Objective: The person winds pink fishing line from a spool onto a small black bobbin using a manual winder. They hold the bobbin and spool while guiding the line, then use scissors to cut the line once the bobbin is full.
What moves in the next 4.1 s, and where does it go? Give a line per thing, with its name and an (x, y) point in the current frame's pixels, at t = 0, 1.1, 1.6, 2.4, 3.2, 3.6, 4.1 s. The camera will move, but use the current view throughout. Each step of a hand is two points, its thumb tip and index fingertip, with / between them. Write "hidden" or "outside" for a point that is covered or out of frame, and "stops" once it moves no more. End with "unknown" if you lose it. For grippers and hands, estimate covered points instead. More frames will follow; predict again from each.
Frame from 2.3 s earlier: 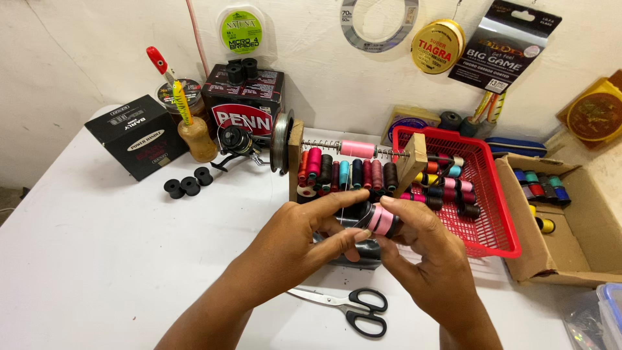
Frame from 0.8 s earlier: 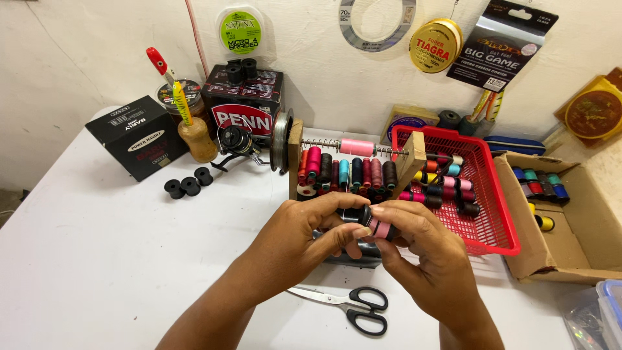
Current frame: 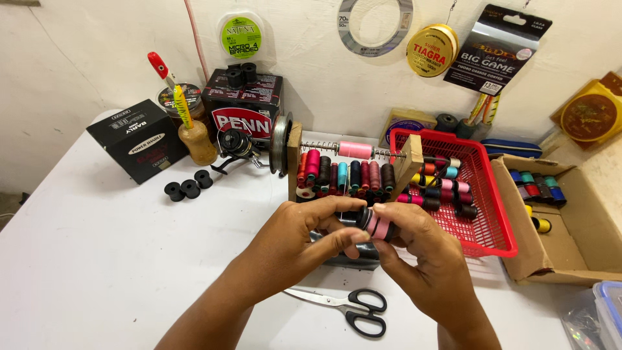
left hand: (362, 237)/(368, 205) (362, 239)/(366, 207) (360, 239)/(367, 202) (359, 237)/(368, 208) (360, 236)/(371, 216) (361, 238)/(370, 216) (362, 245)/(366, 191)

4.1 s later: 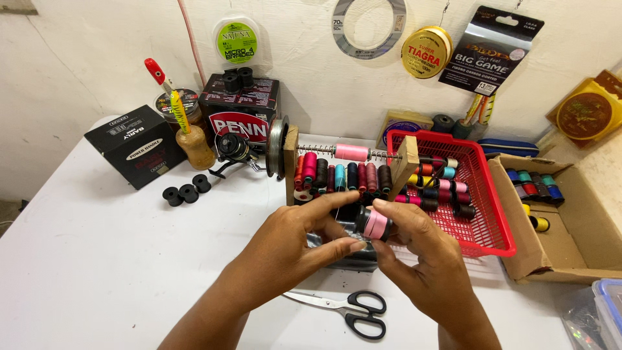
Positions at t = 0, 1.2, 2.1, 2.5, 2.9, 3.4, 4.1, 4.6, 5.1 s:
small black bobbin with pink line: (375, 225) (389, 214) (387, 216) (385, 217) (381, 216) (387, 217) (401, 202) (406, 197) (412, 197)
left hand: (359, 247)/(362, 193) (362, 221)/(376, 191) (369, 220)/(374, 204) (369, 218)/(372, 208) (366, 216)/(368, 211) (372, 223)/(373, 208) (370, 222)/(365, 235) (382, 240)/(376, 245) (386, 255)/(378, 260)
right hand: (376, 243)/(379, 206) (388, 230)/(395, 199) (387, 235)/(389, 204) (381, 233)/(385, 208) (380, 233)/(381, 208) (379, 232)/(385, 203) (398, 224)/(408, 190) (411, 209)/(414, 187) (407, 210)/(413, 184)

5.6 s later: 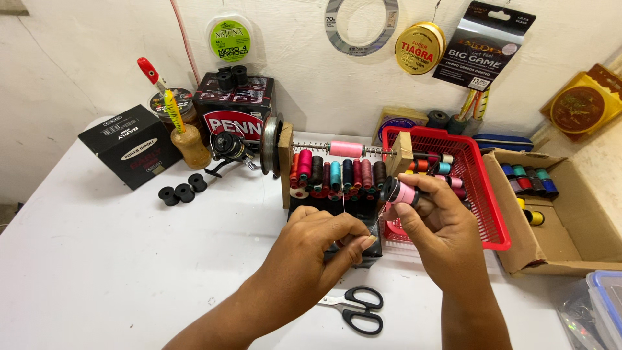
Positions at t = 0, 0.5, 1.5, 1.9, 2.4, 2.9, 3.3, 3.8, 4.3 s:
small black bobbin with pink line: (401, 193) (406, 196) (403, 191) (407, 188) (409, 193) (401, 216) (364, 295) (392, 218) (411, 196)
left hand: (370, 241)/(365, 247) (375, 243)/(369, 248) (366, 248)/(363, 247) (366, 251)/(363, 246) (360, 243)/(358, 244) (361, 238)/(360, 236) (325, 198)/(329, 189) (332, 242)/(329, 239) (345, 253)/(341, 254)
right hand: (398, 207)/(399, 180) (391, 212)/(401, 177) (400, 203)/(398, 176) (407, 203)/(418, 176) (419, 204)/(418, 182) (416, 227)/(408, 205) (365, 306)/(365, 290) (395, 239)/(396, 210) (412, 215)/(422, 191)

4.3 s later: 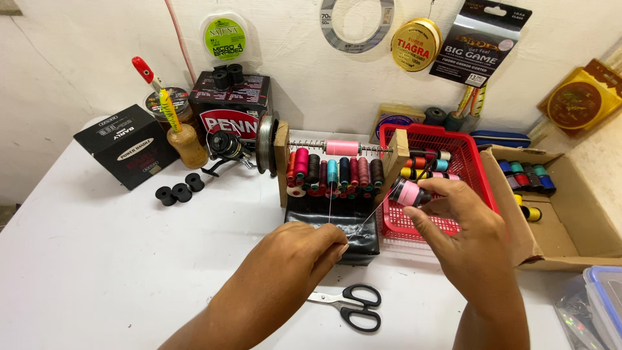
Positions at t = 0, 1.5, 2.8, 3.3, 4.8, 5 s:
small black bobbin with pink line: (408, 193) (366, 288) (410, 203) (394, 236) (409, 202) (406, 210)
left hand: (342, 251)/(338, 252) (326, 202)/(327, 204) (352, 242)/(352, 242) (352, 228)/(352, 231) (352, 241)/(348, 240) (351, 235)/(352, 238)
right hand: (409, 213)/(419, 188) (374, 304)/(373, 282) (414, 226)/(425, 196) (404, 261)/(404, 222) (411, 225)/(423, 198) (412, 232)/(419, 204)

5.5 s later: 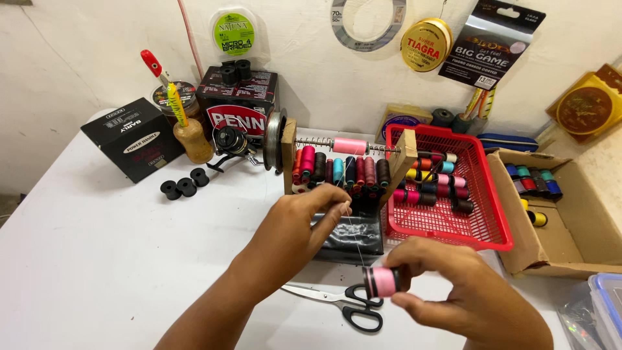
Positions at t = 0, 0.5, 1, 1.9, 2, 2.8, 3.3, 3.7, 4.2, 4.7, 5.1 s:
small black bobbin with pink line: (382, 282) (396, 222) (411, 200) (393, 247) (379, 270) (401, 207) (412, 199) (404, 215) (373, 288) (396, 215) (404, 206)
left hand: (346, 208)/(348, 207) (342, 244)/(344, 244) (352, 248)/(344, 248) (351, 224)/(351, 228) (349, 217)/(348, 218) (342, 246)/(344, 243) (348, 240)/(345, 243) (352, 235)/(349, 234) (341, 210)/(344, 209) (339, 242)/(338, 245) (350, 247)/(346, 246)
right hand: (389, 300)/(385, 276) (397, 244)/(399, 220) (412, 224)/(426, 202) (404, 274)/(400, 237) (389, 290)/(384, 262) (405, 228)/(409, 210) (414, 221)/(428, 197) (414, 237)/(417, 209) (380, 306)/(378, 285) (396, 238)/(400, 214) (407, 229)/(418, 205)

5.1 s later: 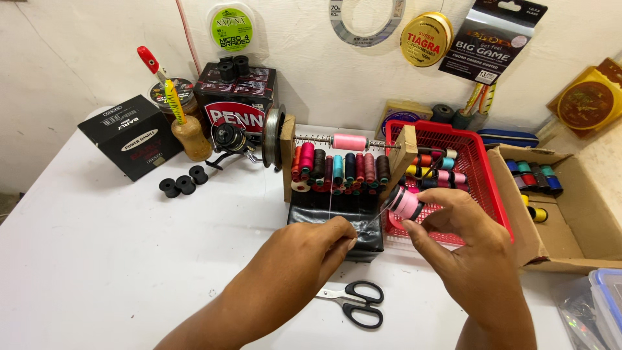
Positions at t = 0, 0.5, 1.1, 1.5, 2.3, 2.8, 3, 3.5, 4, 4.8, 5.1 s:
small black bobbin with pink line: (405, 203) (408, 215) (381, 247) (406, 204) (404, 217) (377, 286) (389, 240) (415, 196) (418, 199) (407, 224) (381, 285)
left hand: (350, 244)/(346, 244) (354, 232)/(356, 231) (334, 213)/(335, 209) (344, 248)/(344, 244) (350, 232)/(344, 234) (341, 210)/(344, 208) (338, 217)/(341, 206) (341, 248)/(339, 248) (347, 237)/(344, 241) (344, 225)/(342, 230) (343, 212)/(341, 214)
right hand: (408, 226)/(420, 202) (414, 242)/(422, 208) (386, 271)/(385, 251) (406, 228)/(418, 207) (413, 243)/(420, 210) (388, 306)/(387, 286) (389, 263)/(390, 245) (418, 220)/(433, 197) (422, 224)/(436, 199) (417, 249)/(421, 212) (393, 302)/(386, 275)

